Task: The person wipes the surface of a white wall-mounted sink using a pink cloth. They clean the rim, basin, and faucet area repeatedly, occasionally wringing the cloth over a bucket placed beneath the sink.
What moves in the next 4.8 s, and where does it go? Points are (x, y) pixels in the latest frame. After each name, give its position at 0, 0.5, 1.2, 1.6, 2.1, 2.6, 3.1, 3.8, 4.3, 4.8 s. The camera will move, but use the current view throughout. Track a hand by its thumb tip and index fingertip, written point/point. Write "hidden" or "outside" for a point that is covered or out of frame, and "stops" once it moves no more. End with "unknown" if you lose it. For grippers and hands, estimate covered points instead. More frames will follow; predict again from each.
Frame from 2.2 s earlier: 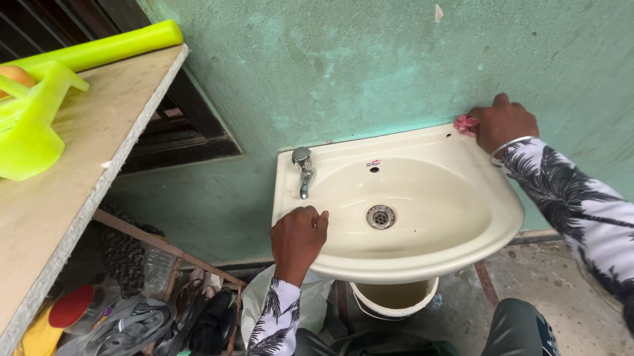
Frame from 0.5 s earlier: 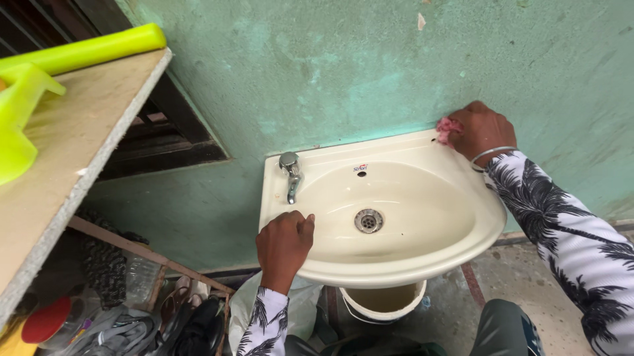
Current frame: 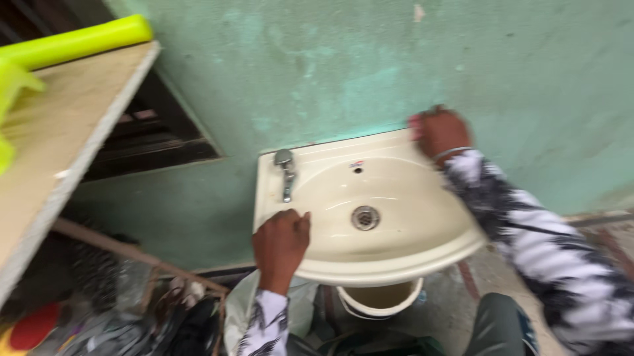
pink cloth: (415, 127) (422, 125) (387, 131) (463, 141) (448, 119) (448, 122) (328, 146) (451, 122) (427, 128) (415, 130)
right hand: (420, 134)/(417, 127) (432, 136)/(426, 127) (401, 138)/(388, 134) (462, 148)/(465, 146) (445, 126)/(454, 123) (445, 127)/(455, 120) (340, 150)/(334, 147) (454, 132)/(454, 119) (435, 130)/(428, 124) (424, 136)/(416, 128)

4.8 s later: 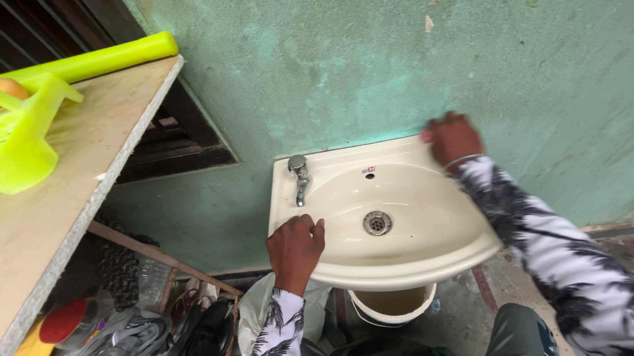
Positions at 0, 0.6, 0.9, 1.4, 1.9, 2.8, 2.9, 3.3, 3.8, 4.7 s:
pink cloth: (427, 136) (347, 152) (431, 137) (343, 155) (414, 140) (350, 170) (388, 165) (409, 160) (387, 163) (352, 168)
right hand: (437, 142)/(428, 135) (352, 151)/(346, 150) (437, 144)/(432, 134) (356, 162)/(342, 155) (428, 146)/(413, 139) (366, 178)/(352, 174) (401, 168)/(385, 166) (427, 168)/(410, 162) (400, 169)/(383, 165) (362, 176)/(350, 169)

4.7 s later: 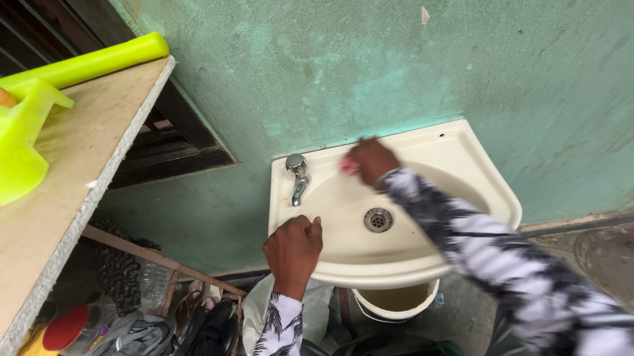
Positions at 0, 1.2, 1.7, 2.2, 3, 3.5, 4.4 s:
pink cloth: (350, 165) (376, 162) (431, 154) (347, 165) (381, 156) (350, 167) (316, 169)
right hand: (360, 173)/(348, 167) (389, 162)/(368, 153) (423, 173)/(433, 153) (366, 172)/(345, 165) (398, 160)/(382, 148) (359, 170)/(349, 159) (330, 171)/(313, 162)

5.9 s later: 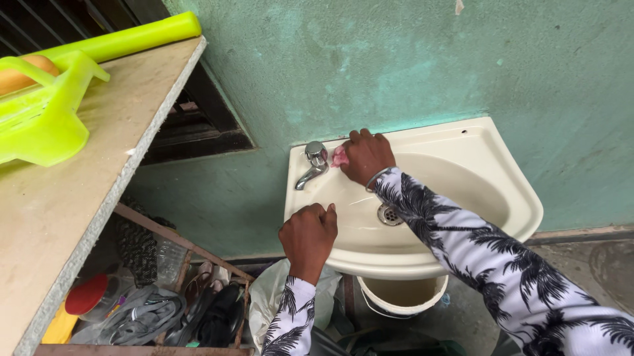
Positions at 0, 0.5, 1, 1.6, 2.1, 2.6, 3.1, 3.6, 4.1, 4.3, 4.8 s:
pink cloth: (340, 156) (340, 158) (475, 155) (355, 165) (447, 145) (386, 155) (410, 152) (343, 161) (454, 142) (439, 146) (375, 159)
left hand: (332, 207)/(325, 224) (332, 208)/(325, 226) (333, 208)/(323, 227) (333, 206)/(324, 223) (334, 209)/(325, 226) (335, 209)/(326, 225) (333, 211)/(324, 225) (343, 218)/(332, 225) stops
right hand: (345, 164)/(351, 154) (345, 169)/(349, 159) (477, 167)/(485, 157) (369, 168)/(360, 166) (457, 152)/(448, 139) (389, 160)/(382, 155) (419, 154)/(409, 153) (350, 165)/(346, 163) (460, 149)/(455, 147) (446, 149)/(440, 147) (383, 163)/(375, 163)

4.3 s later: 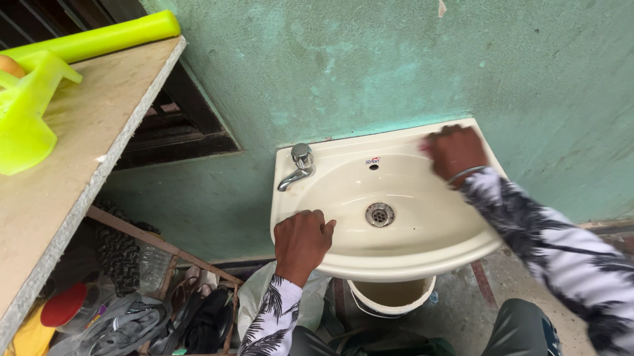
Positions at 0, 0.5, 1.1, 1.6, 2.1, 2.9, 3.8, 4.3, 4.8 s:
pink cloth: (426, 147) (363, 161) (408, 151) (407, 151) (399, 150) (353, 153) (407, 147) (372, 154) (396, 152)
right hand: (433, 151)/(427, 149) (372, 165)/(363, 165) (420, 163)/(418, 143) (426, 179)/(420, 145) (418, 155)/(414, 148) (368, 161)/(356, 154) (408, 170)/(410, 149) (379, 163)/(366, 157) (415, 162)/(400, 148)

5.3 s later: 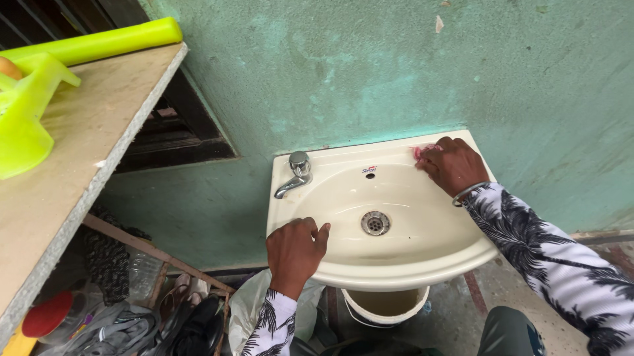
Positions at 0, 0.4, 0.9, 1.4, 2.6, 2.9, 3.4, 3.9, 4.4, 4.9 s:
pink cloth: (421, 153) (353, 168) (412, 165) (335, 173) (397, 163) (425, 168) (343, 171) (389, 166) (371, 169) (464, 200)
left hand: (327, 227)/(313, 241) (326, 226)/(312, 239) (325, 229)/(312, 243) (324, 229)/(312, 243) (323, 227)/(311, 241) (322, 227)/(312, 242) (337, 242)/(324, 246) stops
right hand: (417, 165)/(423, 158) (354, 168)/(355, 165) (414, 170)/(424, 166) (347, 174)/(341, 170) (394, 162)/(396, 160) (429, 170)/(427, 167) (358, 175)/(353, 170) (391, 168)/(396, 166) (382, 168)/(377, 166) (459, 203)/(471, 203)

